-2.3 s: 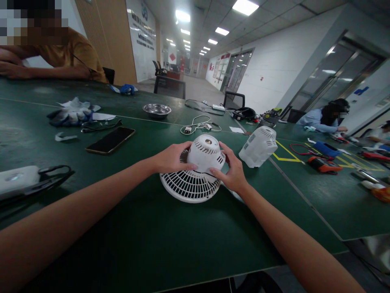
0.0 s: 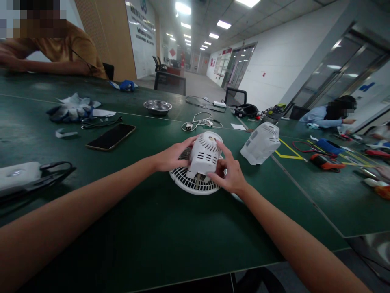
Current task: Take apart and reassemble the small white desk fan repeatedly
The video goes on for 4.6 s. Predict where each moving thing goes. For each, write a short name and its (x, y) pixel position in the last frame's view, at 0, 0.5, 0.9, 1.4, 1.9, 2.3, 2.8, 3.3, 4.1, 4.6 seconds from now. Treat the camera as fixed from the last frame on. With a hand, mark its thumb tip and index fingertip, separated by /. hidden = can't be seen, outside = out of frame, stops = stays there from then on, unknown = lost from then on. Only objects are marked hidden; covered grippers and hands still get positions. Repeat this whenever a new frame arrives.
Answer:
white fan grille with motor: (195, 175) (197, 177) (196, 178) (195, 177) (200, 169) (197, 163) (206, 152) (204, 153) (198, 151) (200, 151)
white vented motor cover: (205, 156) (205, 156) (204, 156) (205, 158) (213, 149) (214, 148) (226, 146) (236, 145) (239, 153) (239, 153)
stack of white motor covers: (261, 143) (261, 143) (261, 143) (261, 143) (261, 143) (261, 143) (261, 143) (261, 143) (261, 139) (267, 126)
left hand: (194, 164)/(203, 135) (196, 175)/(205, 135) (195, 174)/(204, 136) (194, 177)/(204, 139) (201, 161)/(202, 135) (175, 134)/(181, 135) (189, 144)/(187, 144) (188, 144)/(185, 146) (184, 145)/(181, 144) (184, 144)/(183, 143)
right hand: (208, 174)/(216, 140) (209, 178)/(214, 142) (210, 177)/(213, 142) (210, 178)/(213, 144) (214, 163)/(223, 134) (213, 164)/(229, 134) (226, 152)/(212, 154) (232, 150)/(241, 138) (250, 152)/(266, 145) (251, 142)/(268, 138)

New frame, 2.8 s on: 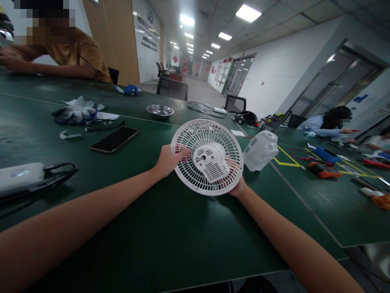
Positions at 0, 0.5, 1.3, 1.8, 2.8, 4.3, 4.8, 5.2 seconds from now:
white fan grille with motor: (207, 158) (204, 159) (199, 157) (200, 156) (201, 157) (202, 157) (206, 158) (192, 173)
white vented motor cover: (226, 153) (236, 152) (238, 159) stops
stack of white motor covers: (261, 151) (261, 151) (260, 147) (266, 135) (264, 145) (260, 151) stops
left hand: (190, 149)/(188, 150) (190, 150)/(186, 151) (186, 150)/(182, 150) (186, 149)/(184, 149) (185, 149)/(184, 148) (186, 147)/(183, 148) (178, 140)/(181, 147) (177, 138)/(183, 151)
right hand: (226, 159)/(212, 160) (231, 156)/(240, 145) (249, 159)/(265, 153) (250, 149)/(266, 146) (265, 148)/(281, 143) (221, 157)/(215, 157) (223, 161)/(220, 150) (210, 174)/(221, 148)

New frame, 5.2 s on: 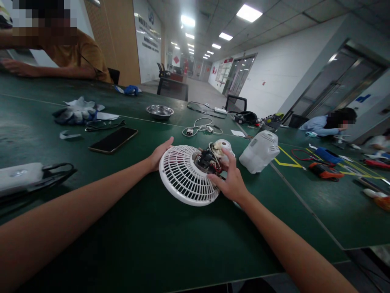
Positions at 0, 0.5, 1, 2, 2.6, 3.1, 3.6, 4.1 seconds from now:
white fan grille with motor: (191, 173) (188, 173) (190, 174) (187, 189) (188, 188) (197, 184) stops
white vented motor cover: (223, 151) (223, 151) (228, 149) (206, 165) stops
left hand: (176, 138)/(182, 151) (179, 148)/(182, 152) (181, 149)/(184, 151) (194, 178)/(198, 160) (196, 178)/(202, 158) (198, 185)/(207, 141) (199, 185)/(208, 148) (198, 187)/(208, 148)
right hand: (209, 175)/(220, 149) (222, 161)/(231, 143) (238, 149)/(228, 150) (211, 179)/(215, 147) (207, 179)/(214, 146) (211, 183)/(217, 148) (211, 186)/(214, 150) (213, 186)/(215, 152)

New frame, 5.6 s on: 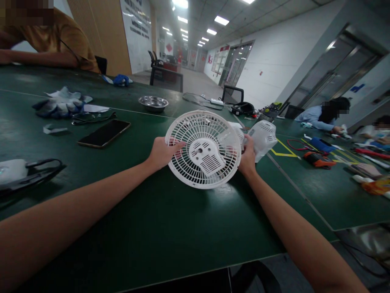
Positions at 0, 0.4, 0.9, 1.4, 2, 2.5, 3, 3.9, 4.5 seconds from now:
white fan grille with motor: (203, 150) (202, 150) (201, 148) (191, 162) stops
white vented motor cover: (235, 138) (234, 141) (232, 147) (232, 147) (232, 147) (232, 147) hidden hidden hidden
stack of white motor covers: (262, 139) (262, 139) (262, 139) (262, 139) (259, 141) (267, 125) (263, 134) (265, 135) (269, 132)
left hand: (186, 143)/(183, 144) (186, 142)/(183, 144) (184, 141)/(181, 144) (173, 132)/(185, 144) (177, 139)/(184, 142) stops
right hand: (230, 146)/(237, 134) (226, 148)/(233, 139) (218, 151)/(210, 145) (206, 165)/(218, 139) (254, 145)/(275, 137) (251, 137)/(268, 135) (253, 143)/(271, 139) (266, 136)/(280, 132) (271, 136)/(289, 131)

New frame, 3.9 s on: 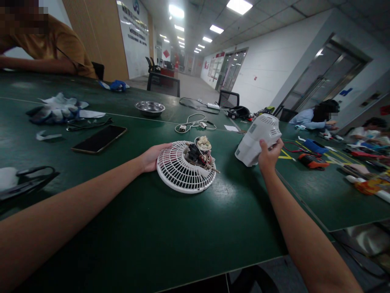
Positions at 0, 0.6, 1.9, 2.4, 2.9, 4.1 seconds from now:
white vented motor cover: hidden hidden (229, 142) (229, 142) (226, 142) (219, 145)
right hand: (260, 140)/(273, 135) (265, 139)/(282, 135) (241, 145)/(227, 147) (242, 145)/(227, 148) (228, 148)/(232, 143) (213, 161)/(215, 143)

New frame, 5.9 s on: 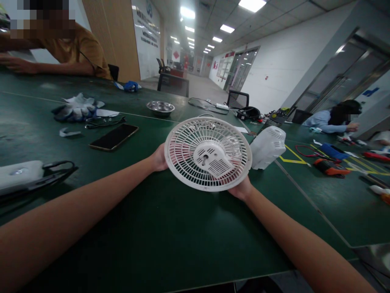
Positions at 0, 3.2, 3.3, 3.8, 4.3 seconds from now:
white fan grille with motor: (208, 154) (208, 158) (208, 151) (203, 153) (193, 160)
right hand: (231, 157)/(213, 157) (231, 160)/(228, 159) (231, 155)/(228, 154) (222, 167)/(220, 158) (207, 186)/(207, 170)

